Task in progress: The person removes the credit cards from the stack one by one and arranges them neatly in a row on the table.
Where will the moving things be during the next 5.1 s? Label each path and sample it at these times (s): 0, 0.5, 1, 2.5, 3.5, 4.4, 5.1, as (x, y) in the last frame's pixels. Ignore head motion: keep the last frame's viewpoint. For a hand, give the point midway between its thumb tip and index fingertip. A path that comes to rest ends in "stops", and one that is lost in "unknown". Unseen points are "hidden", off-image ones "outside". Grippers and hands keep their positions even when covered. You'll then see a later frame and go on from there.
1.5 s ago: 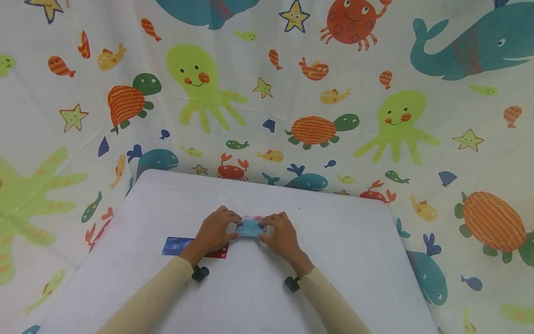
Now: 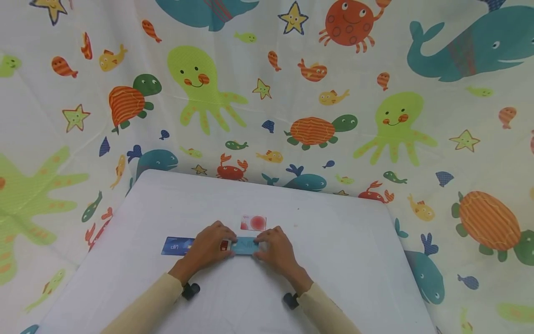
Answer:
left hand: (231, 247) (230, 251) (230, 252) (235, 241) (238, 233) (241, 228) (243, 226)
right hand: (248, 247) (247, 251) (246, 252) (255, 239) (258, 231) (260, 226) (258, 224)

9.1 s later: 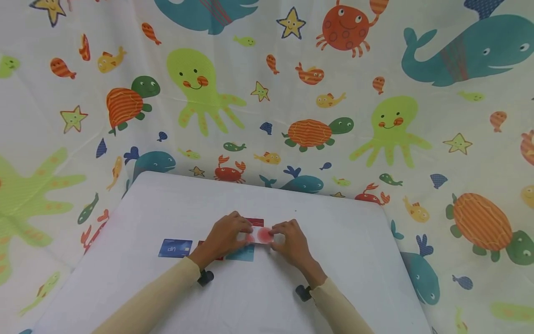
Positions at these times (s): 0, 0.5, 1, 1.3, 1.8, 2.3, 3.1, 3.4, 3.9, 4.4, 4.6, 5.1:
white and pink card: (260, 236) (263, 238) (265, 241) (266, 243) (268, 245) (270, 249) (273, 252) (273, 253) (274, 253) (274, 253) (273, 253) (268, 253)
left hand: (248, 237) (250, 240) (252, 244) (253, 245) (254, 249) (257, 251) (260, 255) (260, 256) (260, 257) (259, 254) (257, 252) (254, 250)
right hand: (264, 238) (266, 241) (268, 244) (269, 246) (271, 248) (273, 251) (276, 255) (276, 256) (277, 256) (276, 251) (275, 250) (272, 246)

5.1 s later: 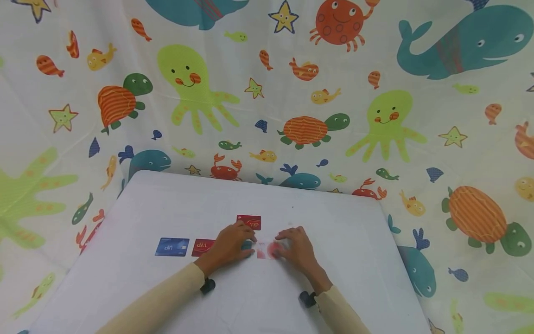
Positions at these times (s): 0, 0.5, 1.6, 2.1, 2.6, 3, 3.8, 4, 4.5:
left hand: (250, 248) (246, 245) (240, 240) (238, 236) (236, 232) (234, 230) (235, 228) stops
right hand: (269, 244) (266, 241) (261, 241) (259, 239) (258, 237) (257, 237) (253, 232) (253, 231) (252, 227)

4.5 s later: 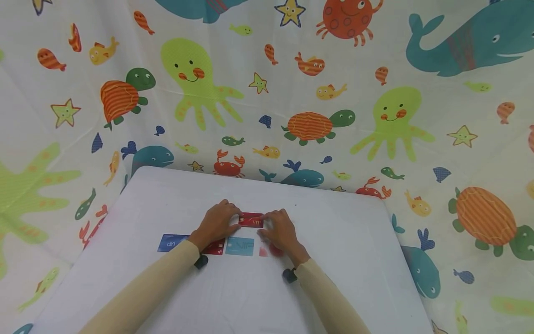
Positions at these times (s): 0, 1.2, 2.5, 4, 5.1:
red VIP card: (251, 220) (252, 220) (252, 220) (262, 228) (271, 236)
left hand: (237, 222) (240, 220) (241, 221) (252, 228) (260, 236)
right hand: (254, 225) (253, 221) (254, 221) (266, 230) (274, 237)

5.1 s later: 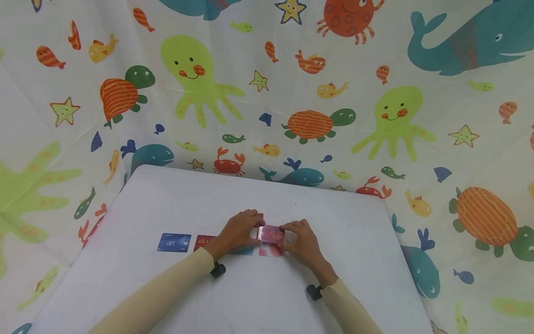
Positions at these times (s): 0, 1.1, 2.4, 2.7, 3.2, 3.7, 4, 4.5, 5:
red VIP card: (271, 235) (278, 240) (286, 244) (286, 242) (290, 244) (293, 246) (295, 246) (298, 246) (300, 246)
left hand: (259, 234) (266, 240) (275, 244) (276, 241) (279, 243) (282, 245) (284, 246) (286, 247) (289, 247)
right hand: (274, 236) (281, 242) (289, 246) (290, 244) (294, 246) (297, 248) (299, 249) (301, 249) (304, 248)

